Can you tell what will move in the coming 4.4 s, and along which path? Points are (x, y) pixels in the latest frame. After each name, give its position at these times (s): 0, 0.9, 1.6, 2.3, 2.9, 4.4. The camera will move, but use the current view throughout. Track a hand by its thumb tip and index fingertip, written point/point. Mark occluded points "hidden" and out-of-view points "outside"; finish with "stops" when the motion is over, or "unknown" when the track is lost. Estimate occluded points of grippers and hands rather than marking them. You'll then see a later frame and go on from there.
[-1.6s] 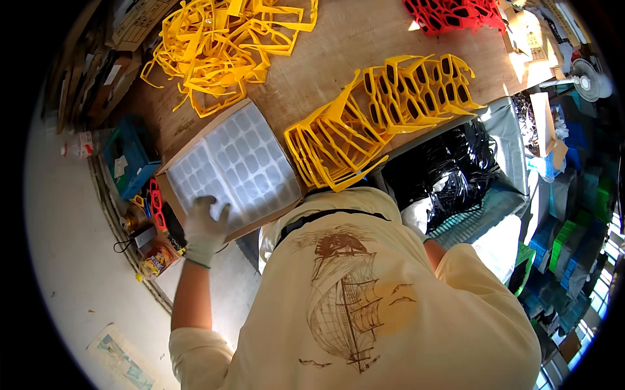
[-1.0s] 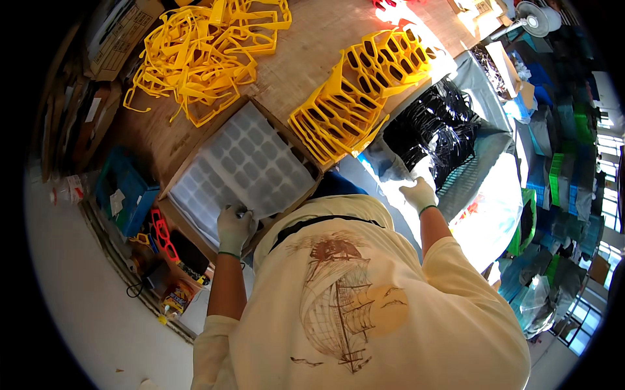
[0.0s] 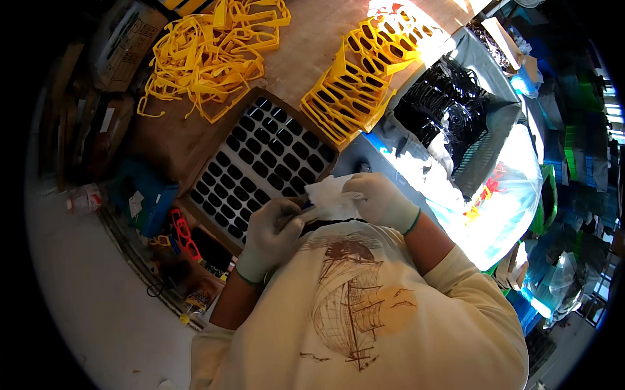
translucent white paper sheet: (330, 198) (439, 154) (436, 148) (443, 148) stops
left hand: (295, 221)/(297, 213) (359, 196)/(349, 193) (336, 217)/(331, 214) (279, 225)/(277, 221) (264, 209)/(263, 204) (236, 263)/(237, 255)
right hand: (355, 199)/(345, 194) (430, 169)/(431, 162) (426, 159)/(427, 152) (339, 161)/(345, 132) (337, 164)/(341, 137) (259, 180)/(258, 167)

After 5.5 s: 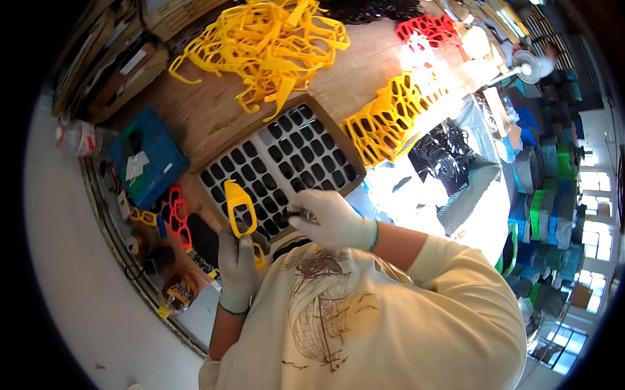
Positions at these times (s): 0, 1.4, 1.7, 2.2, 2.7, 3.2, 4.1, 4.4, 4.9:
yellow sunglasses frame: (243, 219) (389, 156) (384, 155) (357, 190) (355, 198) (362, 192) (397, 124) (358, 158) (312, 217)
dark sunglass lens: (294, 213) (353, 179) (352, 174) (329, 203) (323, 209) (331, 210) (395, 180) hidden hidden
dark sunglass lens: hidden hidden hidden hidden hidden hidden (252, 153) (332, 191) (296, 230)
left hand: (247, 239)/(249, 224) (352, 186)/(347, 179) (343, 187)/(334, 186) (316, 218)/(315, 207) (315, 215)/(314, 209) (333, 222)/(325, 208) (262, 153)/(250, 154) (331, 192)/(322, 185) (286, 227)/(290, 217)
right hand: (296, 222)/(293, 209) (366, 174)/(353, 182) (363, 169)/(351, 180) (339, 193)/(325, 198) (340, 211)/(332, 209) (342, 211)/(348, 205) (392, 182)/(373, 161) (353, 197)/(345, 180) (320, 239)/(311, 235)

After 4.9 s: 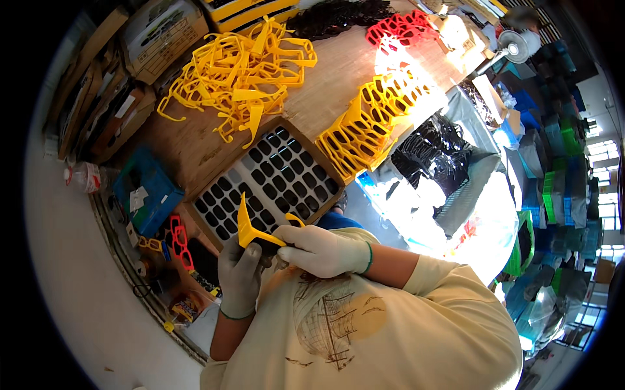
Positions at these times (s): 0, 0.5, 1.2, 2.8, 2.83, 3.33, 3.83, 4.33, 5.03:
yellow sunglasses frame: (256, 234) (255, 239) (238, 260) (418, 84) (417, 81) (410, 59) hidden hidden hidden
yellow sunglasses frame: hidden hidden hidden hidden hidden hidden (213, 231) (210, 268) (304, 196)
dark sunglass lens: (263, 247) (259, 246) (243, 269) hidden hidden hidden hidden hidden hidden
dark sunglass lens: hidden hidden hidden hidden hidden hidden hidden (244, 168) (342, 189)
left hand: (253, 244)/(258, 236) (251, 245)/(255, 240) (231, 277)/(238, 255) (238, 124)/(228, 128) (233, 120)/(220, 125) (210, 104)/(207, 100) (200, 256)/(212, 254) (190, 271)/(182, 257) (313, 223)/(308, 199)
right hand: (284, 254)/(279, 251) (276, 255)/(275, 250) (263, 276)/(262, 270) (420, 79)/(420, 88) (420, 77)/(422, 85) (375, 132)/(373, 122) (259, 160)/(264, 153) (248, 172)/(249, 165) (351, 191)/(341, 179)

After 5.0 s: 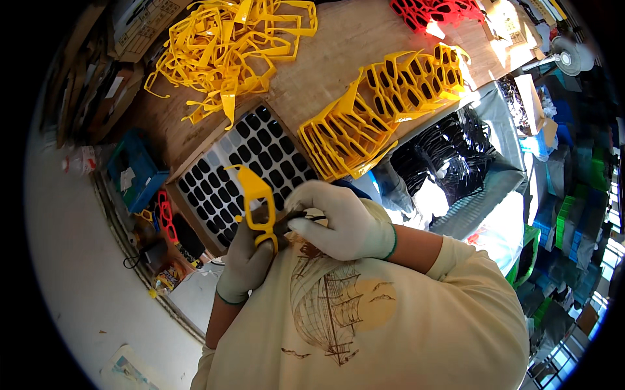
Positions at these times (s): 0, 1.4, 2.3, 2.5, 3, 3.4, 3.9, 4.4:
yellow sunglasses frame: (260, 210) (210, 242) (255, 216) (254, 211) (239, 218) (226, 232) (212, 246) (200, 254)
dark sunglass lens: (288, 223) (215, 258) (261, 234) (262, 232) (244, 240) (229, 250) (216, 261) (203, 271)
left hand: (263, 242)/(265, 213) (215, 266)/(224, 252) (258, 249)/(262, 231) (262, 246)/(265, 230) (239, 248)/(246, 235) (225, 257)/(235, 246) (212, 270)/(222, 257) (202, 279)/(209, 262)
right hand: (299, 227)/(290, 209) (222, 258)/(224, 241) (261, 230)/(260, 228) (264, 228)/(266, 226) (251, 242)/(257, 230) (237, 253)/(247, 244) (222, 261)/(223, 255) (207, 270)/(210, 265)

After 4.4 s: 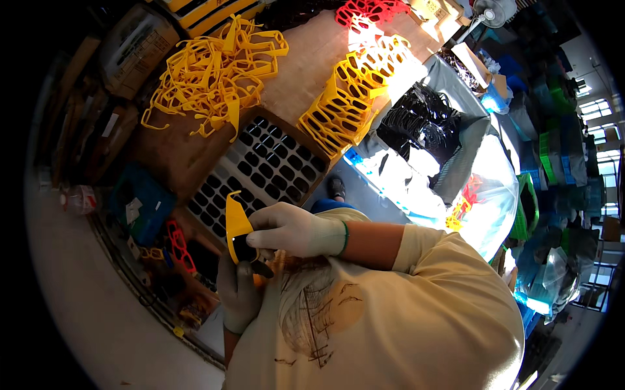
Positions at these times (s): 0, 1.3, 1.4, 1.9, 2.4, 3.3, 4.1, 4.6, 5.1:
yellow sunglasses frame: (237, 232) (240, 230) (240, 228) (258, 207) (284, 171) (307, 172) (283, 228) (265, 214) (264, 182)
dark sunglass lens: (244, 248) (246, 248) (245, 248) (261, 228) (286, 191) hidden hidden (281, 223) (277, 203)
left hand: (242, 261)/(246, 246) (248, 255)/(248, 250) (249, 253)/(249, 250) (263, 230)/(263, 230) (290, 193)/(284, 201) (307, 196)/(295, 198) (280, 240)/(275, 227) (219, 182)/(204, 177) (215, 181)/(205, 178)
right hand: (250, 240)/(250, 243) (253, 243)/(264, 240) (255, 244)/(266, 240) (275, 226)/(281, 219) (308, 184)/(300, 163) (318, 184)/(293, 140) (294, 230)/(294, 222) (291, 222)/(298, 218) (284, 213)/(279, 178)

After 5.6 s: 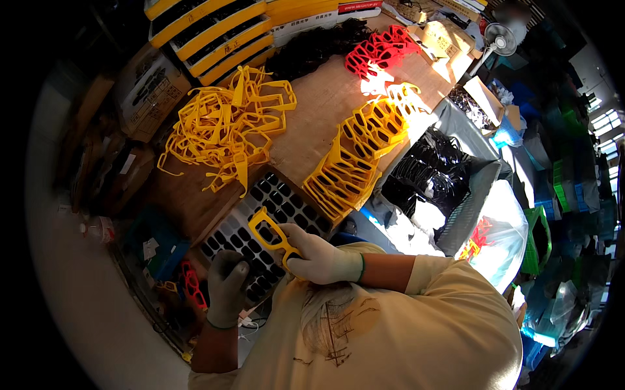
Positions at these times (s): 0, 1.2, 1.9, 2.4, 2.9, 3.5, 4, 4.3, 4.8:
yellow sunglasses frame: (276, 239) (253, 266) (238, 286) (245, 282) (250, 287) (247, 287) (248, 283) (248, 285) (251, 296)
dark sunglass lens: (230, 265) (260, 276) (246, 297) (253, 292) (260, 298) (256, 299) (258, 293) (260, 295) (263, 306)
left hand: (243, 264)/(240, 258) (253, 271)/(254, 269) (240, 297)/(241, 285) (245, 295)/(250, 285) (251, 303)/(254, 284) (248, 304)/(254, 287) (252, 296)/(254, 287) (253, 297)/(255, 291) (253, 312)/(258, 300)
right hand: (289, 262)/(276, 231) (270, 280)/(273, 277) (262, 303)/(261, 297) (266, 299)/(266, 294) (274, 304)/(270, 300) (270, 306)/(267, 305) (271, 299)/(269, 295) (272, 302)/(268, 290) (276, 311)/(282, 313)

